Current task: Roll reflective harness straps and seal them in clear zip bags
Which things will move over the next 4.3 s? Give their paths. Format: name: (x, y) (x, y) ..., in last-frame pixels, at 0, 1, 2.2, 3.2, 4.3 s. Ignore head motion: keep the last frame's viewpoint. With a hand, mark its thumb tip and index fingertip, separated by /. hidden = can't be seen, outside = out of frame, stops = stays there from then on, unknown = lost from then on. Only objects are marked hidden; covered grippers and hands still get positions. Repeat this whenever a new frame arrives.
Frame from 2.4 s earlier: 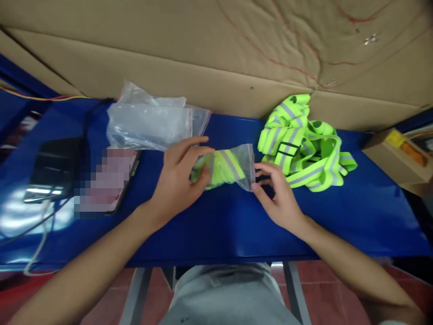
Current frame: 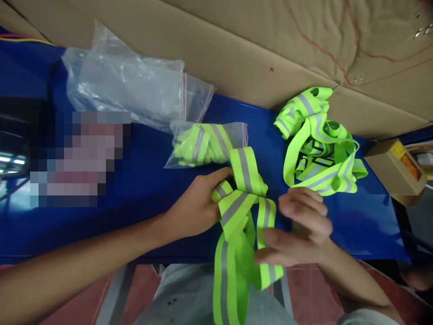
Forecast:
neon reflective harness with black buckle: (242, 217) (242, 201) (252, 225) (253, 227) (257, 225)
left hand: (245, 199)/(251, 185) (238, 182)/(235, 165) (257, 226)/(249, 176) (243, 211)/(262, 195) (251, 223)/(263, 181)

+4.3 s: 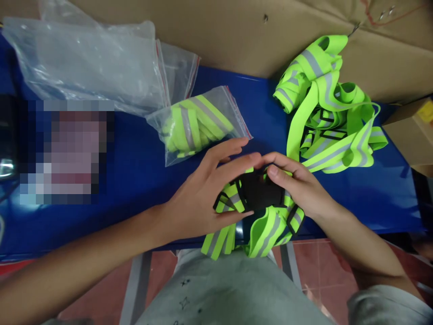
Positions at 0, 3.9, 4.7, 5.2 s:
neon reflective harness with black buckle: (256, 209) (285, 287) (249, 218) (248, 209)
left hand: (251, 207)/(260, 160) (207, 262)/(218, 224) (230, 172)/(254, 139) (272, 219)/(258, 113)
right hand: (263, 166)/(253, 167) (375, 232)/outside (286, 173)/(261, 138) (287, 177)/(315, 113)

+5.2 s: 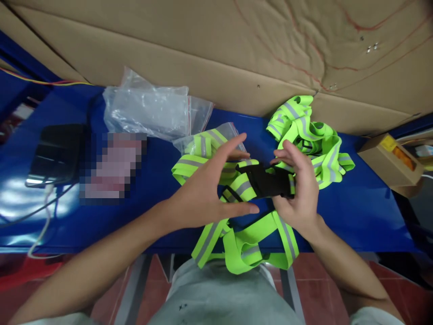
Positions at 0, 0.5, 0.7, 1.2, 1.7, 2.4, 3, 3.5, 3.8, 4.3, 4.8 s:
neon reflective harness with black buckle: (245, 206) (272, 245) (269, 261) (249, 232) (246, 217) (243, 203) (247, 203) (249, 194) (256, 193) (249, 203) (253, 202)

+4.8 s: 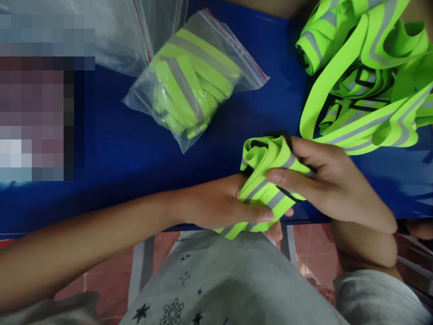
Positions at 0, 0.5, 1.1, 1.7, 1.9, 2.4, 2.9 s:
neon reflective harness with black buckle: (268, 179) (276, 182) (258, 178) (268, 176) (264, 181) (267, 176) (274, 171)
left hand: (284, 219)/(289, 225) (288, 221)/(275, 236) (282, 207)/(293, 207) (280, 205)/(278, 225) (280, 205)/(281, 223) (281, 212)/(296, 213) (276, 220)/(284, 225)
right hand: (260, 180)/(261, 171) (274, 156)/(253, 154) (251, 178)/(243, 144) (272, 138)/(261, 134) (265, 155)/(256, 143) (258, 173)/(258, 139) (288, 138)/(265, 147)

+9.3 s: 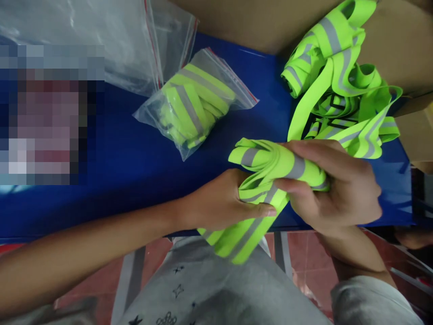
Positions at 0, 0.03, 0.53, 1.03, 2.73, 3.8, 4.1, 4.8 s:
neon reflective harness with black buckle: (269, 176) (272, 172) (275, 168) (259, 165) (295, 157) (258, 160) (240, 176) (251, 175)
left hand: (279, 208)/(278, 197) (276, 206)/(276, 196) (289, 219)/(273, 227) unknown
right hand: (264, 188)/(278, 154) (269, 182)/(285, 145) (297, 134)/(287, 128) (249, 201)/(260, 118) unknown

